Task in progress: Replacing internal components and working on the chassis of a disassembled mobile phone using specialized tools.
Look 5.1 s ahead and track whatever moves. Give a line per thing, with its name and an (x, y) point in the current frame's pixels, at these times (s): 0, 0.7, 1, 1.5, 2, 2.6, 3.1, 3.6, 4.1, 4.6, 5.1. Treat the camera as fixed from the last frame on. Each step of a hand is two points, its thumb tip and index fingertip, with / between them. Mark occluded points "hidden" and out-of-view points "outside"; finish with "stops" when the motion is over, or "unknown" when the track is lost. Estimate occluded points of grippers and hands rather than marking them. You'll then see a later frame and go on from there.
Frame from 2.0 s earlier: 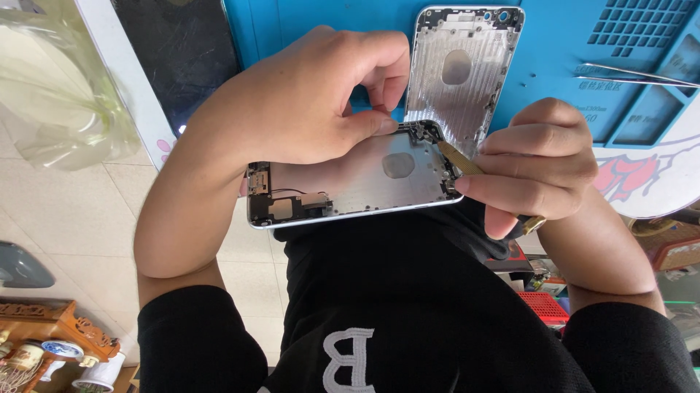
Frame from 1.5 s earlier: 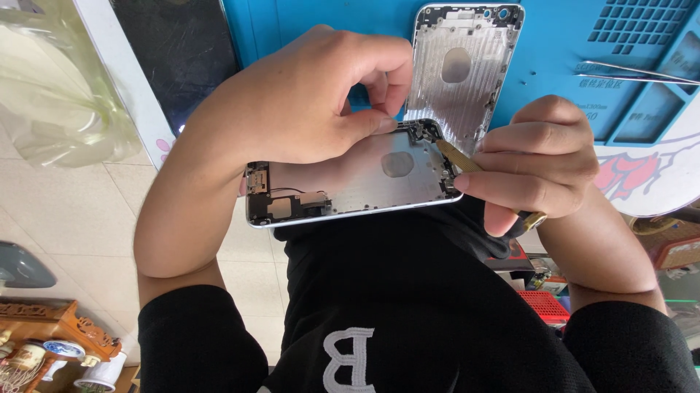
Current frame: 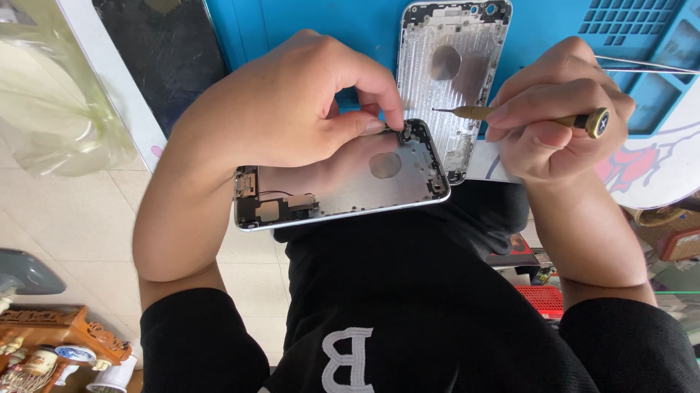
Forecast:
silver phone housing with speaker and cables: (342, 178) (343, 178) (342, 179) (343, 185) (294, 247) (353, 234) stops
gold precision screwdriver: (514, 116) (510, 115) (510, 114) (512, 114) (531, 110) (527, 117) (544, 108) (555, 98) (553, 114) (555, 111) (556, 107)
tiny screw: (433, 109) (432, 107) (432, 106) (432, 106) (432, 113) (423, 132) (435, 141) (447, 140) (444, 142) (448, 143) (436, 133)
left hand: (373, 128)/(392, 121) (371, 128)/(403, 117) (373, 128)/(401, 121) (373, 129)/(400, 119) (276, 75)/(253, 39) (278, 58)/(239, 11) (448, 174)/(439, 139) (451, 151)/(442, 152) (444, 145)/(436, 147) (454, 150)/(443, 153) (442, 169)/(415, 131)
right hand: (542, 139)/(513, 112) (540, 138)/(508, 112) (539, 137)/(508, 110) (542, 137)/(513, 112) (589, 136)/(535, 100) (589, 127)/(531, 101) (650, 85)/(555, 105) (664, 84)/(562, 99) (649, 116)/(563, 105) (645, 110)/(560, 103) (654, 107)/(566, 98)

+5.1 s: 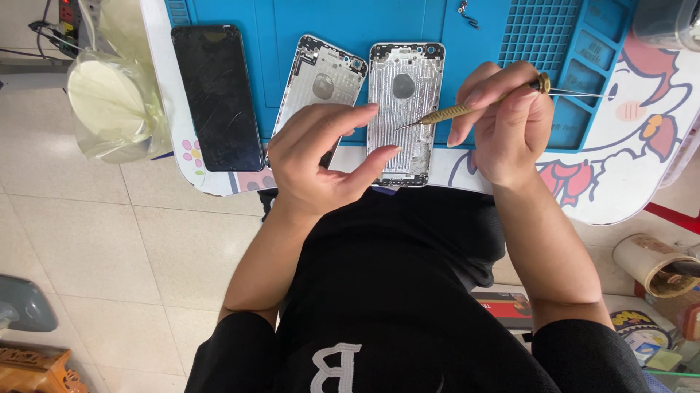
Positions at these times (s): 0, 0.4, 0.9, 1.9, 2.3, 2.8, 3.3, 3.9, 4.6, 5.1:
silver phone housing with speaker and cables: (319, 92) (319, 92) (319, 92) (319, 92) (304, 120) (309, 119) (329, 126) (325, 127) (321, 92) (324, 78)
gold precision screwdriver: (472, 106) (472, 103) (465, 106) (463, 105) (461, 107) (449, 103) (455, 102) (459, 107) (409, 80) (406, 86)
tiny screw: (396, 129) (397, 124) (391, 126) (388, 124) (388, 125) (379, 115) (388, 114) (387, 119) hidden hidden
left hand: (396, 145)/(371, 110) (296, 93)/(280, 71) (299, 86)/(294, 73) (292, 82)/(291, 72) (294, 76)/(289, 69) (290, 71)/(277, 54) (297, 71)/(286, 55) (325, 80)/(326, 69) (340, 89)/(351, 83) (342, 87)/(342, 75)
right hand: (528, 97)/(480, 101) (528, 94)/(479, 102) (524, 96)/(476, 102) (516, 97)/(471, 103) (512, 98)/(469, 104) (492, 106)/(455, 100) (501, 101)/(461, 100) (508, 103)/(464, 103) (422, 82)/(413, 82) (407, 107)/(410, 94)

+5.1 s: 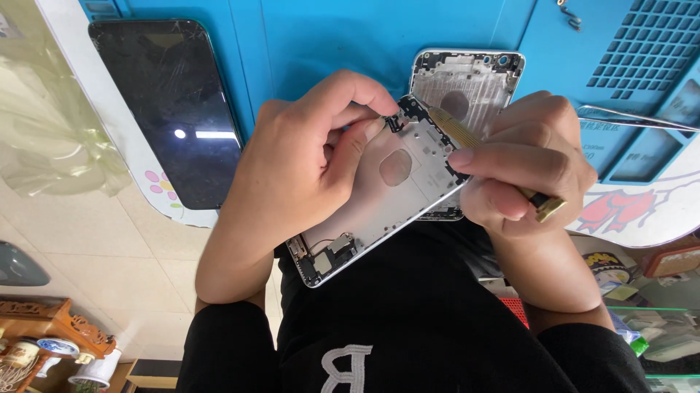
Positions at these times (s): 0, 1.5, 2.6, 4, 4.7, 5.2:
silver phone housing with speaker and cables: (377, 194) (472, 242) (475, 243) (474, 236) (346, 283) (375, 227)
gold precision screwdriver: (481, 153) (589, 140) (563, 137) (556, 129) (328, 209) (487, 204)
left hand: (374, 119)/(378, 109) (462, 172)/(446, 153) (455, 163)/(465, 121) (448, 173)/(459, 151) (332, 204)/(331, 175) (346, 184)/(344, 154)
right hand: (489, 206)/(478, 152) (583, 262)/(581, 141) (569, 264)/(566, 143) (564, 257)/(560, 135) (339, 345)/(357, 210) (542, 249)/(509, 204)

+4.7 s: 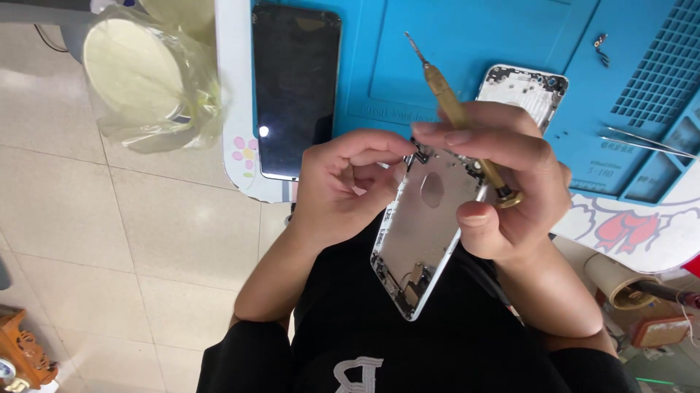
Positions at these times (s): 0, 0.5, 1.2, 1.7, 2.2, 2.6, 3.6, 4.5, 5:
silver phone housing with speaker and cables: (424, 224) (435, 195) (436, 179) (420, 162) (415, 146) (426, 102) stops
gold precision screwdriver: (459, 120) (543, 167) (492, 153) (524, 158) (524, 138) (525, 148) (515, 152) (511, 153) (552, 144)
tiny screw: hidden hidden hidden hidden hidden hidden (468, 134) (468, 151) (472, 157)
left hand: (399, 173)/(405, 146) (412, 158)/(418, 130) (409, 152)/(409, 129) (394, 135)/(384, 118) (391, 110)/(401, 76) (394, 103)/(415, 57) (476, 147)/(480, 126) (466, 150)/(474, 139) (468, 155)/(470, 153)
right hand: (468, 217)/(464, 139) (594, 196)/(559, 170) (511, 157)/(509, 147) (536, 161)/(540, 158) (533, 148)/(532, 130) (534, 152)/(529, 135) (531, 156)/(523, 144) (531, 156)/(520, 147) (575, 153)/(563, 145)

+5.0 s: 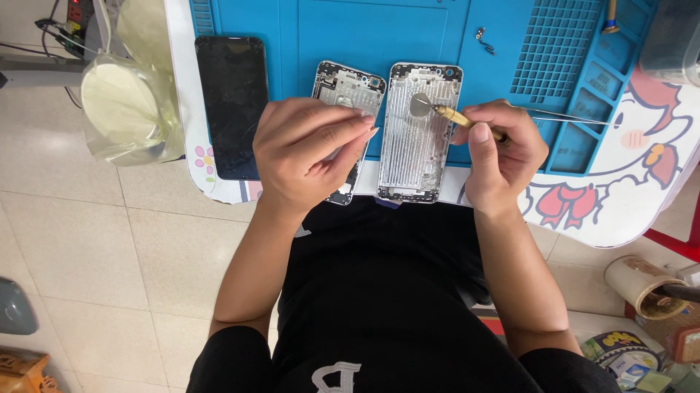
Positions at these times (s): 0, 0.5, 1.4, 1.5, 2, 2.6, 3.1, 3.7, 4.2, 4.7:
gold precision screwdriver: (462, 119) (544, 106) (504, 135) (503, 135) (501, 136) (500, 134) (501, 131) (496, 130) (500, 132) (500, 134)
tiny screw: (375, 128) (395, 129) (431, 131) stops
left hand: (376, 128)/(368, 121) (388, 126)/(387, 121) (430, 132)/(428, 127) (429, 131)/(428, 125) (428, 133)/(428, 126) (427, 136)/(428, 130) (433, 137)/(430, 115) (429, 136)/(422, 127) (432, 137)/(426, 129) (392, 130)/(375, 94)
right hand: (479, 123)/(473, 120) (565, 128)/(572, 111) (548, 144)/(510, 129) (547, 144)/(513, 123) (540, 145)/(507, 125) (538, 140)/(506, 124) (537, 135)/(501, 125) (534, 134)/(499, 125) (538, 136)/(504, 122) (538, 142)/(505, 124)

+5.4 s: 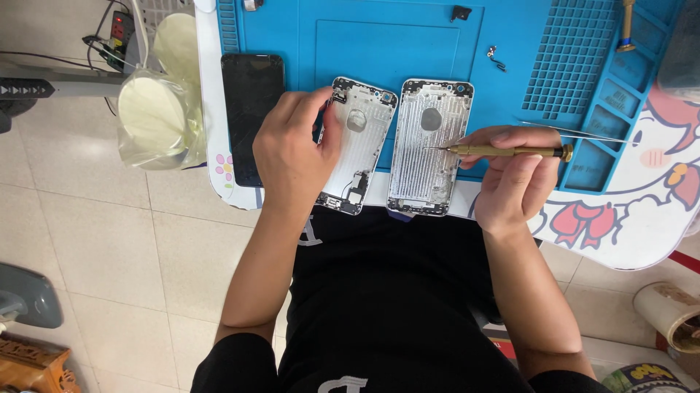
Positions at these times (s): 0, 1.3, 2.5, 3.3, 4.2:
silver phone housing with speaker and cables: (352, 145) (351, 142) (362, 157) (375, 184) (381, 184)
gold precision screwdriver: (501, 151) (479, 144) (472, 142) (473, 114) (476, 99)
tiny screw: (431, 147) (411, 131) hidden hidden hidden
left hand: (331, 107)/(327, 91) (328, 102)/(320, 92) (344, 110)/(337, 109) (382, 130)/(380, 128) (386, 127)/(378, 131)
right hand: (537, 156)/(505, 145) (508, 154)/(490, 135) (476, 160)/(469, 147) (415, 174)/(453, 153) (422, 175)/(462, 142)

